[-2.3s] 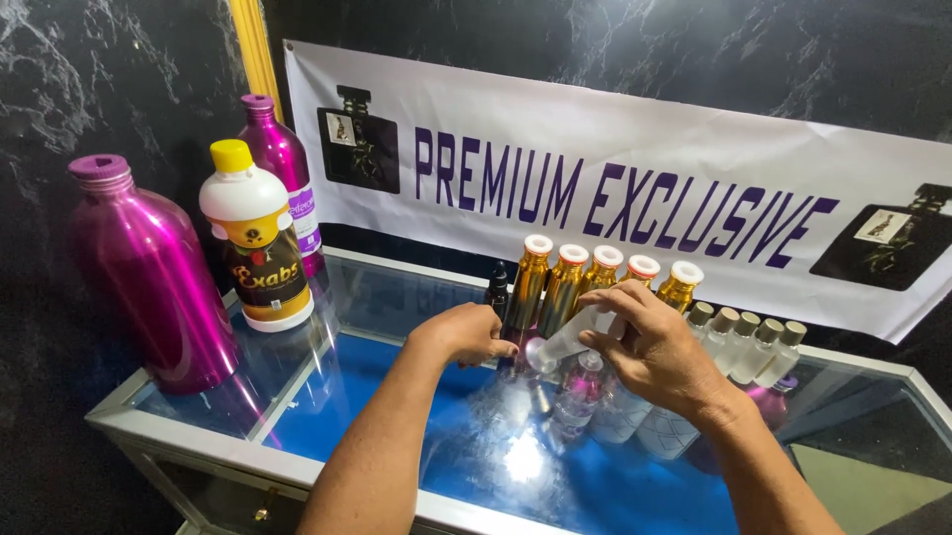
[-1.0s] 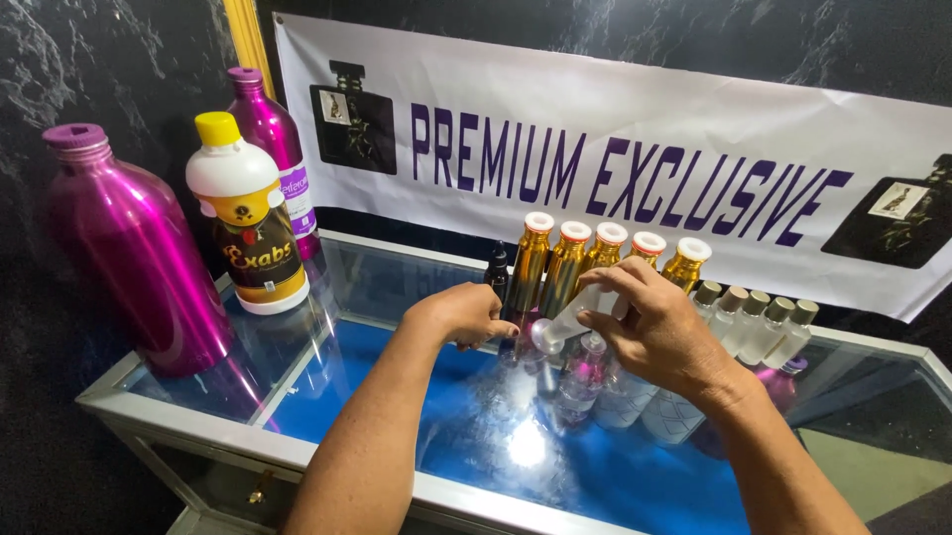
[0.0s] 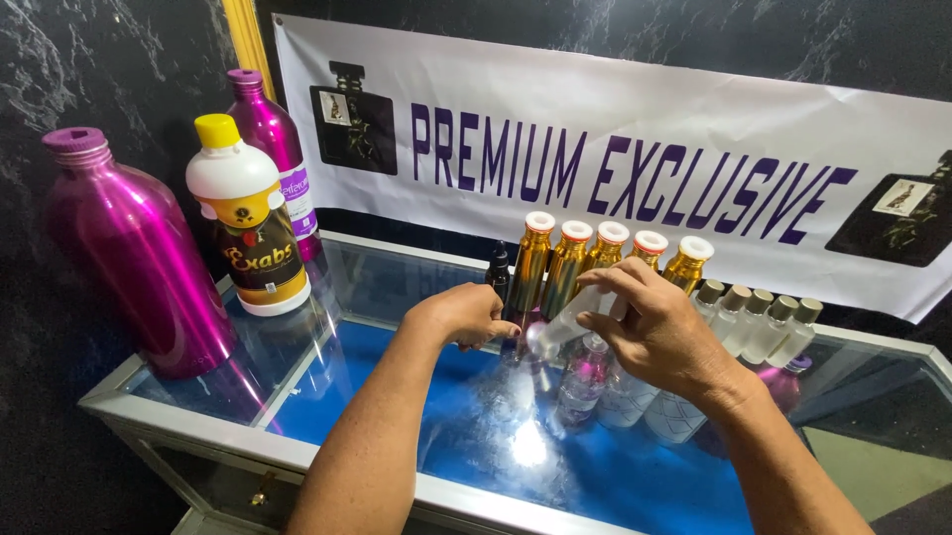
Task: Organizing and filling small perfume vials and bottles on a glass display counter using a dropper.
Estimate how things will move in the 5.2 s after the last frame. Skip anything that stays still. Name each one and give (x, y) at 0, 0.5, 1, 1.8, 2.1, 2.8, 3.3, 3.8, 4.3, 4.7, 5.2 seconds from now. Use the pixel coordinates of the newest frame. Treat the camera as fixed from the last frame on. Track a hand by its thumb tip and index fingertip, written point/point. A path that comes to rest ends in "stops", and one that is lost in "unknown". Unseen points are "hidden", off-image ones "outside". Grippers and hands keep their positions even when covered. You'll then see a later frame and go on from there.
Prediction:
large clear plastic measuring cup: (571, 320) (570, 320) (572, 317) (575, 325) (574, 322) (571, 322) (572, 324) (575, 316) (562, 314) (559, 302) (559, 302)
left hand: (514, 333)/(487, 343) (513, 332)/(487, 342) (513, 333)/(488, 344) (514, 335)/(487, 345) (513, 333)/(488, 343) (513, 333)/(487, 342) (513, 332)/(487, 343) (528, 319)/(522, 321) (559, 345)/(556, 316) (556, 341)/(552, 323) (536, 342)/(541, 326)
right hand: (581, 320)/(575, 282) (585, 316)/(579, 281) (584, 319)/(580, 282) (587, 323)/(583, 289) (587, 321)/(581, 285) (583, 320)/(578, 285) (584, 320)/(580, 284) (585, 316)/(579, 275) (568, 310)/(563, 268) (621, 276)/(609, 259) (732, 296)/(730, 275)

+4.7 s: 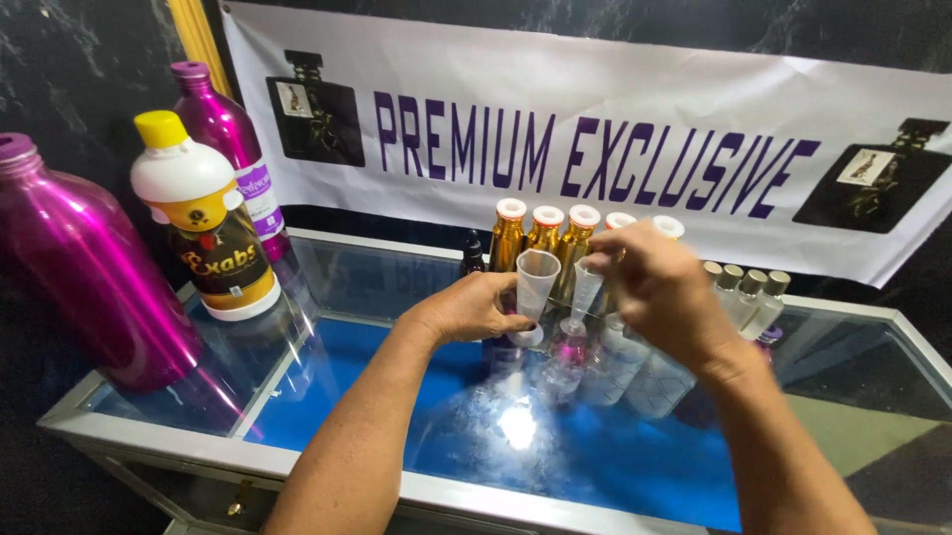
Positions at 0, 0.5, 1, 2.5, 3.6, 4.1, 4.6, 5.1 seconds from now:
small frosted perfume bottle with picture label: (721, 297) (721, 297) (721, 297) (692, 321) (614, 353) (565, 363) (554, 362) (547, 358)
metallic perfume bottle cap: (730, 276) (730, 276) (708, 272) hidden hidden hidden hidden hidden
left hand: (533, 328)/(528, 309) (512, 330)/(517, 313) (514, 331)/(517, 312) (524, 334)/(517, 317) (506, 343)/(490, 342) (519, 353)/(526, 336) (537, 371)/(551, 342) (536, 370)/(546, 343)
right hand: (592, 260)/(579, 243) (704, 273)/(701, 252) (715, 282)/(698, 270) (697, 309)/(721, 301) (623, 356)/(622, 341) (565, 362)/(554, 337) (559, 341)/(553, 327) (567, 335)/(554, 333)

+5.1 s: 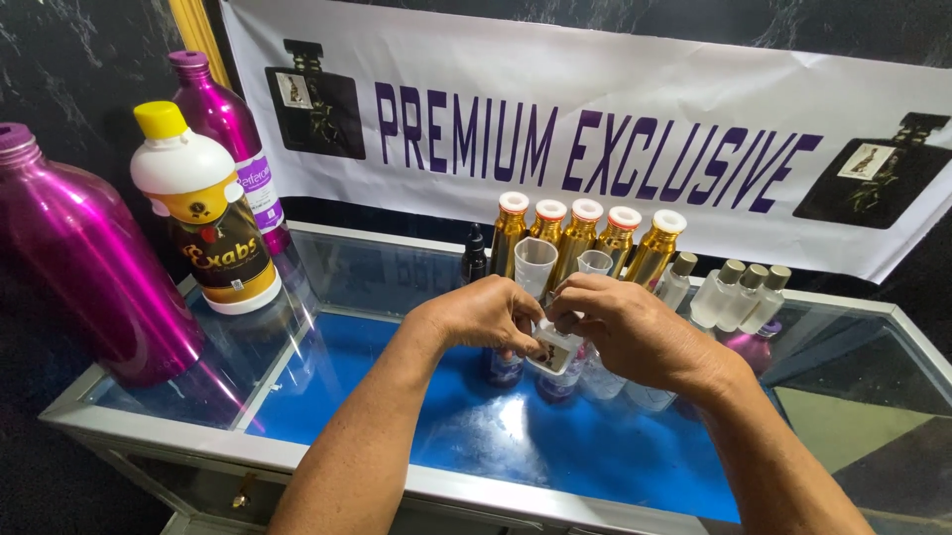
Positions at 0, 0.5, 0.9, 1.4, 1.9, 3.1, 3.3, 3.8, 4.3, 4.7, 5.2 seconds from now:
small frosted perfume bottle with picture label: (553, 349) (550, 345) (526, 336) (499, 324) (485, 315) (487, 316) (488, 317) (495, 318) stops
metallic perfume bottle cap: hidden (584, 305) (625, 306) hidden hidden (603, 348) stops
tiny clear plastic funnel: (615, 317) (615, 317) (615, 317) (615, 317) (615, 317) (615, 317) (615, 317) (615, 317) (647, 288) (655, 254) (586, 269)
left hand: (538, 363)/(547, 337) (535, 358)/(541, 338) (517, 347)/(523, 327) (492, 338)/(493, 324) (477, 328)/(476, 315) (482, 331)/(478, 319) (485, 335)/(480, 320) (489, 336)/(487, 321) (488, 329)/(489, 326) (489, 331)/(491, 319) (498, 341)/(509, 320)
right hand: (569, 328)/(556, 326) (571, 315)/(566, 311) (625, 320)/(610, 311) (632, 343)/(623, 328) (619, 363)/(608, 351) (678, 333)/(648, 323) (660, 330)/(637, 320) (636, 312)/(619, 302) (654, 283)/(651, 280) (661, 254)/(675, 260) (592, 286)/(587, 267)

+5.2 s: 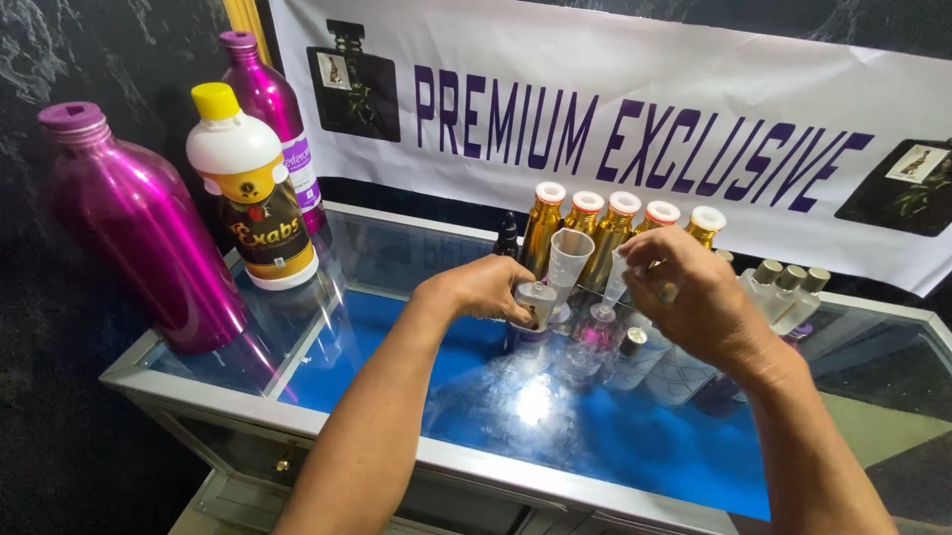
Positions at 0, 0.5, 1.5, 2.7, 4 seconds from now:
large clear plastic measuring cup: (565, 269) (565, 269) (565, 269) (565, 278) (593, 278)
tiny clear plastic funnel: (625, 263) (558, 284) (529, 274) (529, 267) (542, 273)
left hand: (529, 328)/(539, 308) (524, 321)/(535, 287) (528, 313)/(542, 285) (516, 299)/(532, 262) (534, 288)/(543, 253)
right hand: (628, 279)/(625, 260) (582, 286)/(569, 285) (559, 282)/(527, 273) (565, 283)/(585, 224) (580, 295)/(597, 224)

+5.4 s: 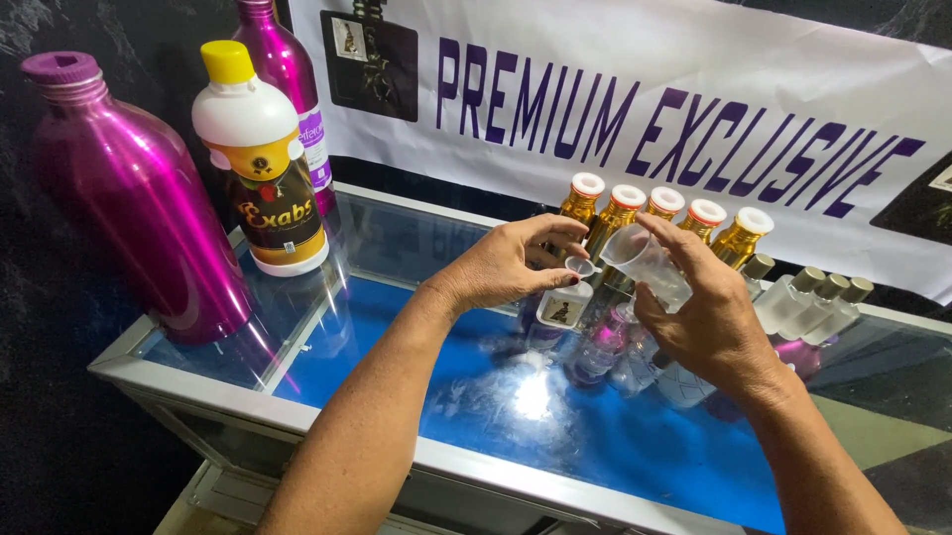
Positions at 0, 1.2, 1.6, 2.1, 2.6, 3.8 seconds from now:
large clear plastic measuring cup: (650, 267) (635, 269) (633, 268) (629, 267) (627, 267) (621, 265)
right hand: (642, 292)/(642, 207) (630, 299)/(618, 216) (629, 298)/(618, 217) (629, 297)/(613, 218) (628, 298)/(609, 225) (626, 300)/(607, 226)

